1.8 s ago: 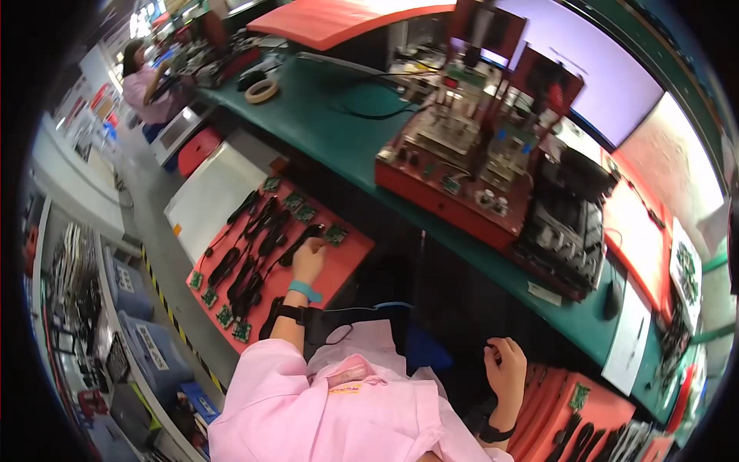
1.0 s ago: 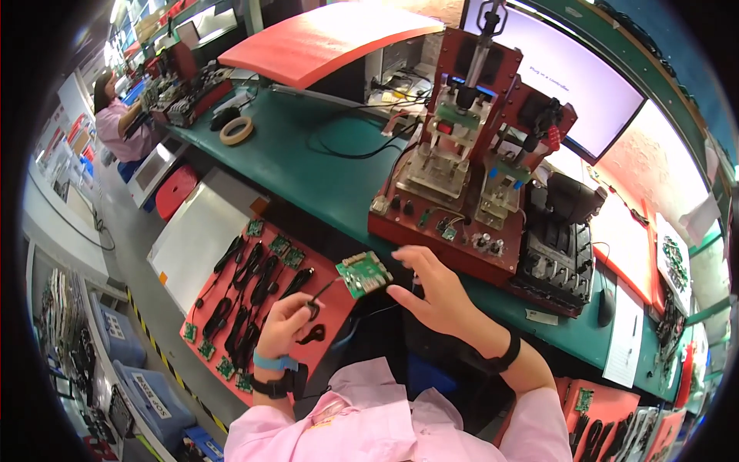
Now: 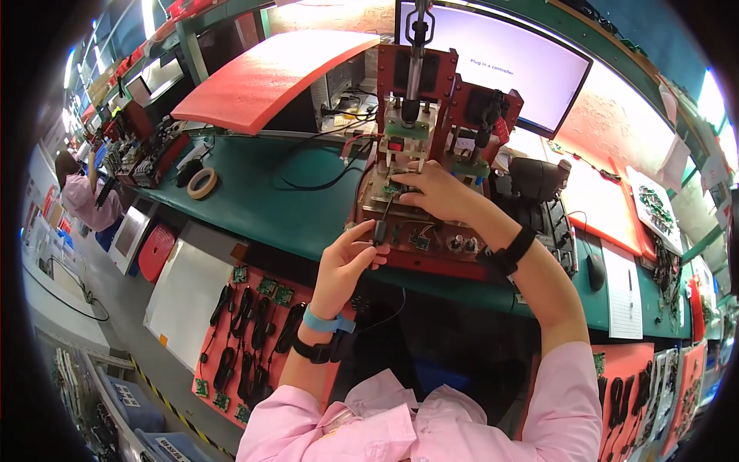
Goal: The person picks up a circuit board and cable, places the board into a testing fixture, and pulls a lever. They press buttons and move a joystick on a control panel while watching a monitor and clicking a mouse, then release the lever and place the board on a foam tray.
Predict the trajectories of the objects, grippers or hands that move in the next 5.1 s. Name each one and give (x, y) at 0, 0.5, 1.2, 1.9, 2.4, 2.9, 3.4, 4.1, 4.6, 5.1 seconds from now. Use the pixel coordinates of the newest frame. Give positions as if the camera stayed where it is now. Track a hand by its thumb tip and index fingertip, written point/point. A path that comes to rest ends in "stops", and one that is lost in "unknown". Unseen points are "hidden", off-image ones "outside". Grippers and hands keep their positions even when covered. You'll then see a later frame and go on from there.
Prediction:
bundled black cable: (357, 303) (360, 295) (362, 297) (358, 301) (355, 303) (329, 330) (293, 259) (320, 259) (312, 265) (319, 263)
red-handled clamp lever: (421, 16) (421, 16) (421, 16) (421, 16) (400, 34) (404, 86) (414, 89) (413, 65) stops
left hand: (374, 250)/(374, 221) (377, 249)/(379, 224) (380, 246)/(381, 223) (379, 265)/(374, 239) (373, 316)/(356, 275) (315, 346)/(319, 329) (282, 249)/(286, 244) (339, 267)/(323, 249) (336, 255)/(313, 255) (343, 249)/(315, 253)
right hand: (404, 199)/(396, 176) (408, 193)/(396, 177) (406, 190)/(391, 175) (386, 191)/(372, 156) (400, 36)/(387, 1) (401, 84)/(383, 85) (409, 93)/(391, 93) (324, 246)/(326, 233) (369, 261)/(365, 251) (387, 279)/(387, 274)

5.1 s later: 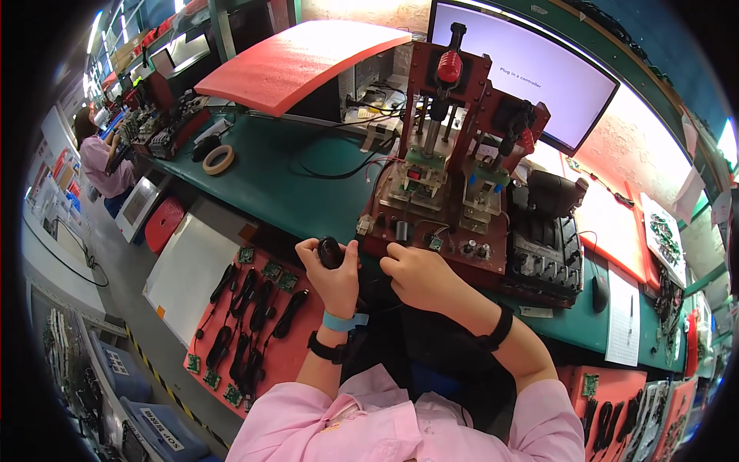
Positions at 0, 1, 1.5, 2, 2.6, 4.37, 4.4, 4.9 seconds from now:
bundled black cable: (330, 252) (352, 288) (353, 289) (351, 289) (353, 288) (333, 238) stops
left hand: (356, 240)/(327, 242) (375, 220)/(376, 210) (380, 213)/(378, 203) (379, 214)/(383, 201) (376, 208)/(376, 200) (390, 263)/(401, 222) stops
right hand: (396, 276)/(397, 271) (388, 221)/(390, 214) (387, 223)/(389, 212) (386, 224)/(383, 209) (389, 222)/(387, 207) (415, 257)/(411, 241) (415, 256)/(411, 240) (423, 246)/(424, 233)

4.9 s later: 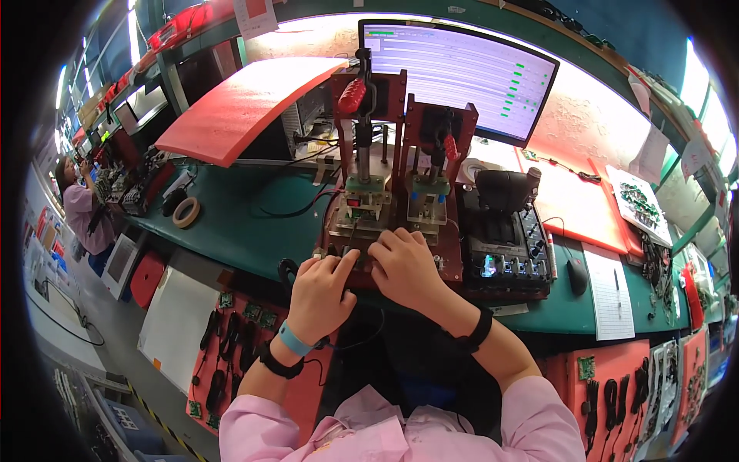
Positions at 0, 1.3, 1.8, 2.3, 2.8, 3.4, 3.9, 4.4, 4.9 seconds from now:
left hand: (347, 292)/(354, 252) (348, 292)/(354, 251) (347, 292)/(354, 254) (349, 293)/(357, 256) (346, 293)/(355, 259) (346, 290)/(356, 256) (346, 291)/(356, 258) (347, 292)/(358, 263) (348, 297)/(358, 267)
right hand: (376, 268)/(374, 256) (394, 289)/(381, 268) (408, 295)/(400, 270) (373, 283)/(368, 256) (418, 266)/(415, 255) (420, 259)/(423, 259) (421, 260)/(423, 257) (436, 264)/(438, 261) (440, 261)/(442, 260)

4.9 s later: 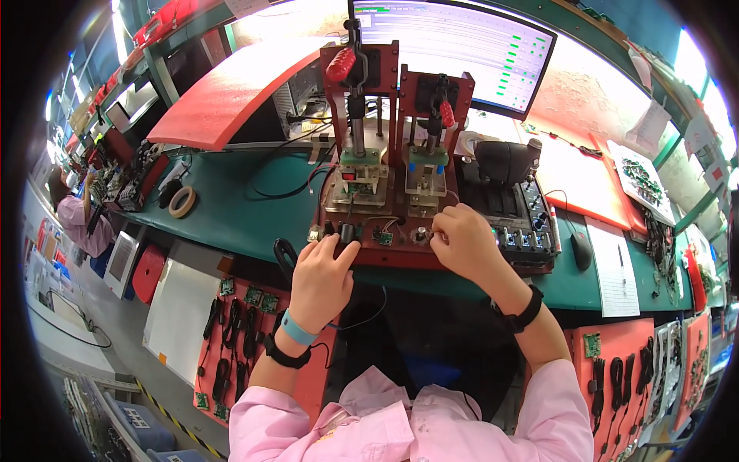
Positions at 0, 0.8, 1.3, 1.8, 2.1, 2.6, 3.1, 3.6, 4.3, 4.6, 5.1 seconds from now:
bundled black cable: (285, 255) (292, 282) (292, 283) (294, 284) stops
left hand: (347, 275)/(356, 243) (285, 220)/(287, 216) (308, 210)/(310, 211) (308, 212)/(311, 215) stops
right hand: (440, 235)/(442, 234) (479, 233)/(481, 226) (476, 228)/(481, 222) (485, 240)/(481, 233) (482, 238)/(484, 233) (513, 238)/(514, 237) (527, 238)/(527, 232) (537, 247)/(535, 245) (540, 228)/(541, 223) (531, 221)/(544, 223) (544, 229)/(537, 223)

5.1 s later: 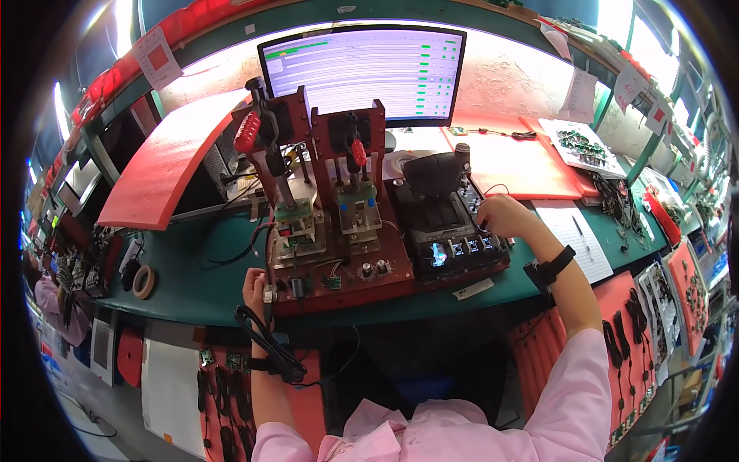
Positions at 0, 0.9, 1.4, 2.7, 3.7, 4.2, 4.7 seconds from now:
right hand: (490, 226)/(482, 222) (484, 215)/(489, 214) (474, 209)/(473, 204) (466, 183)/(464, 181) (419, 214)/(430, 182) (422, 201)/(439, 166) (394, 167)/(407, 151)

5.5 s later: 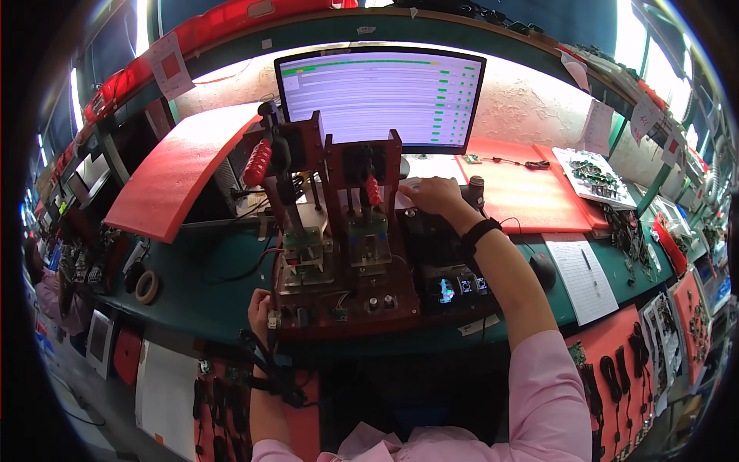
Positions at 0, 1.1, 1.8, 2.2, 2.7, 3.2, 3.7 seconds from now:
right hand: (400, 187)/(422, 199) (402, 190)/(419, 196) (402, 186)/(420, 195) (402, 188)/(421, 198) (518, 232)/(521, 222) (535, 269)/(541, 251) (537, 269)/(542, 253)

